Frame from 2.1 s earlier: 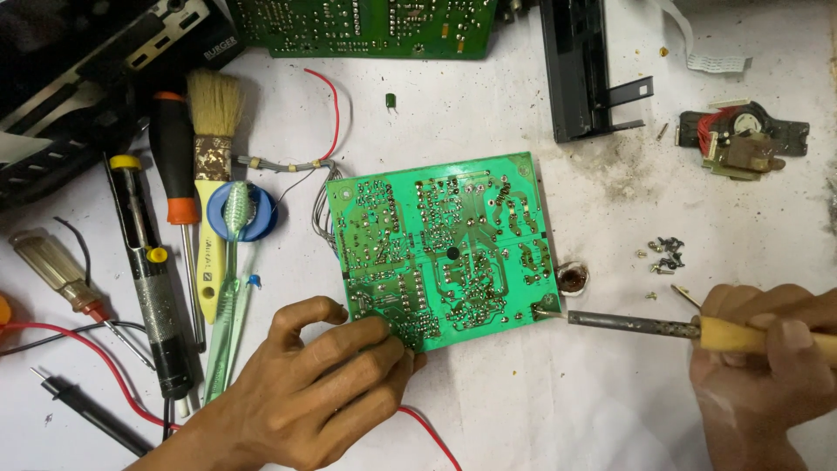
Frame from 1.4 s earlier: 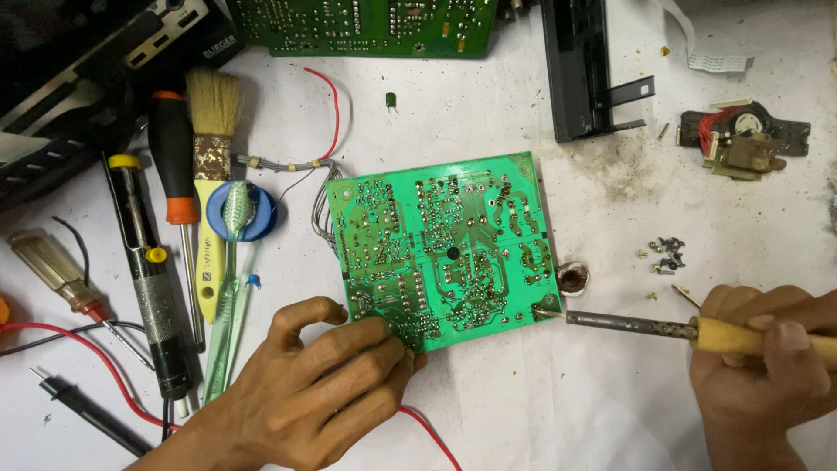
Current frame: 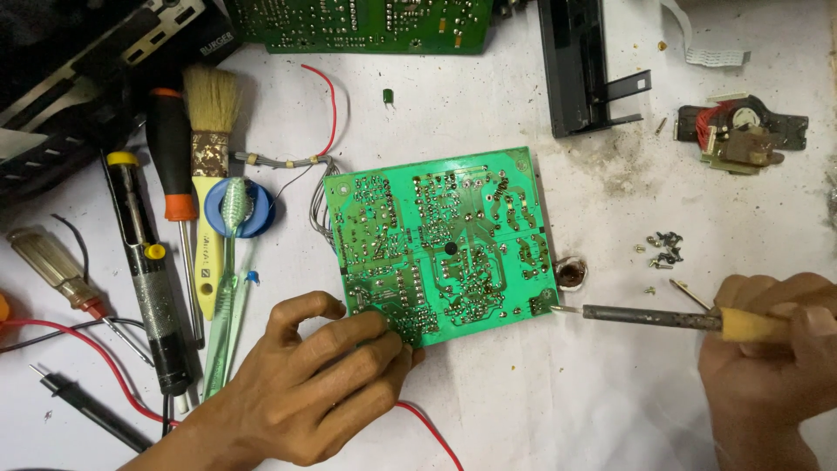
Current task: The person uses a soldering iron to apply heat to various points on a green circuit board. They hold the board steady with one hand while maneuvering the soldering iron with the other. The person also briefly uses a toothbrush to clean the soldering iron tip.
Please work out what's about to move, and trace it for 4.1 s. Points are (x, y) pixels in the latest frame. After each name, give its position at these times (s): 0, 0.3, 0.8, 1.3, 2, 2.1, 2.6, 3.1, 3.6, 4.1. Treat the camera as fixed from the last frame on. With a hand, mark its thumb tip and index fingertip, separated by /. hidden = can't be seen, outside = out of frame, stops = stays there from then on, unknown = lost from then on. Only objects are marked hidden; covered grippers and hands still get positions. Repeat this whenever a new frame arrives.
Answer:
soldering iron with wooden handle: (727, 324) (712, 322) (707, 322) (716, 321) (706, 320) (706, 320) (708, 315) (705, 315) (733, 315) (699, 325)
right hand: (788, 310)/(787, 335) (777, 311)/(780, 325) (777, 314)/(783, 325) (781, 310)/(781, 326) (774, 311)/(779, 325) (773, 311)/(783, 326) (776, 307)/(776, 322) (775, 307)/(774, 321) (801, 306)/(788, 322) (767, 311)/(767, 327)

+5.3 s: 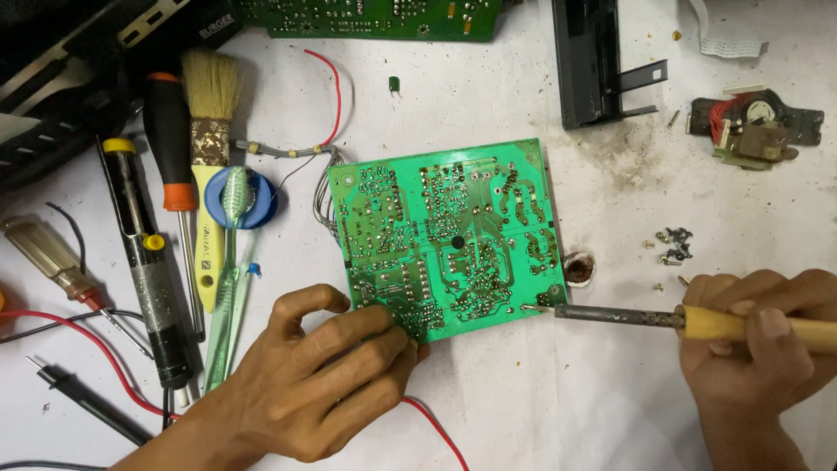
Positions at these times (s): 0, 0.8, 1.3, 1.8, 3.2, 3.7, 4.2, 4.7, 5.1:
soldering iron with wooden handle: (691, 322) (685, 330) (679, 332) (678, 333) (674, 291) (671, 289) (671, 292) (676, 277) (663, 273)
right hand: (754, 312)/(755, 321) (752, 321)/(752, 328) (740, 324)/(741, 334) (742, 327)/(740, 332) (717, 295)/(722, 339) (733, 302)/(732, 302) (735, 297)/(730, 300) (743, 287)/(736, 287) (730, 283)/(718, 281)

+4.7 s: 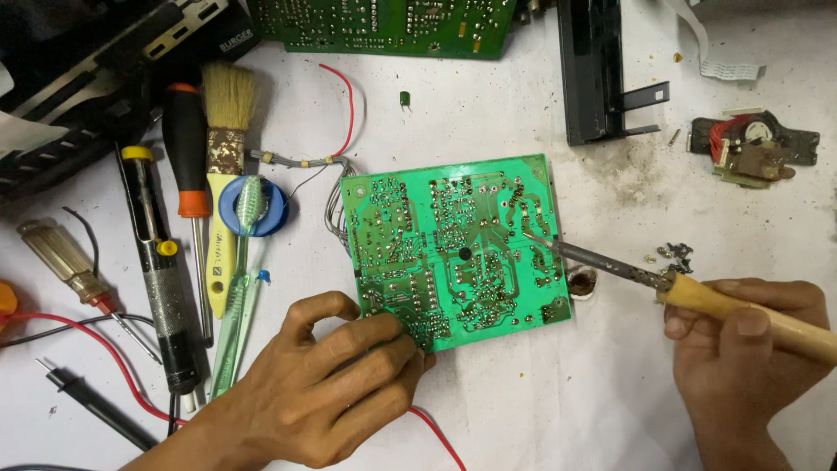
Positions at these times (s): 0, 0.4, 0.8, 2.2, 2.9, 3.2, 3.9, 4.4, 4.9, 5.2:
soldering iron with wooden handle: (677, 290) (665, 286) (660, 287) (658, 279) (674, 276) (729, 228) (698, 231) (647, 271) (643, 272) (643, 277)
left hand: (415, 368)/(406, 375) (417, 368)/(403, 377) (415, 371)/(405, 375) (416, 368)/(403, 376) (416, 368)/(404, 376) (423, 352)/(393, 357) (376, 298)/(351, 255) stops
right hand: (744, 302)/(737, 301) (731, 298)/(719, 295) (724, 297)/(721, 299) (718, 307)/(717, 290) (737, 293)/(731, 286) (816, 233)/(774, 244) (779, 236)/(752, 241) (709, 279)/(707, 283) (703, 286)/(703, 286) (700, 293)/(706, 293)

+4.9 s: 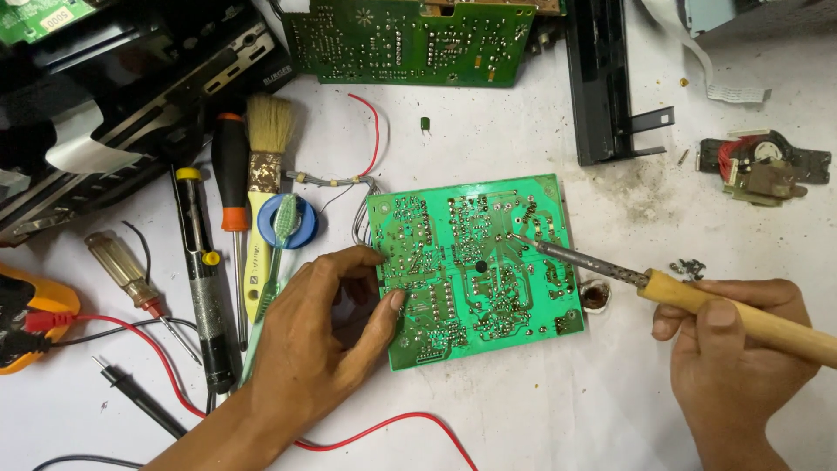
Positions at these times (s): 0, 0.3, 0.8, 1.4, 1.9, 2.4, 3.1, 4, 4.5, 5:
soldering iron with wooden handle: (655, 285) (655, 290) (656, 293) (671, 288) (649, 296) (643, 295) (643, 300) (677, 302) (673, 299) (691, 300)
right hand: (714, 299)/(715, 299) (712, 305)/(718, 305) (714, 304)/(721, 306) (735, 306)/(736, 303) (713, 313)/(715, 313) (704, 318)/(709, 309) (707, 326)/(711, 312) (749, 315)/(737, 317) (743, 310)/(734, 319) (760, 315)/(747, 319)

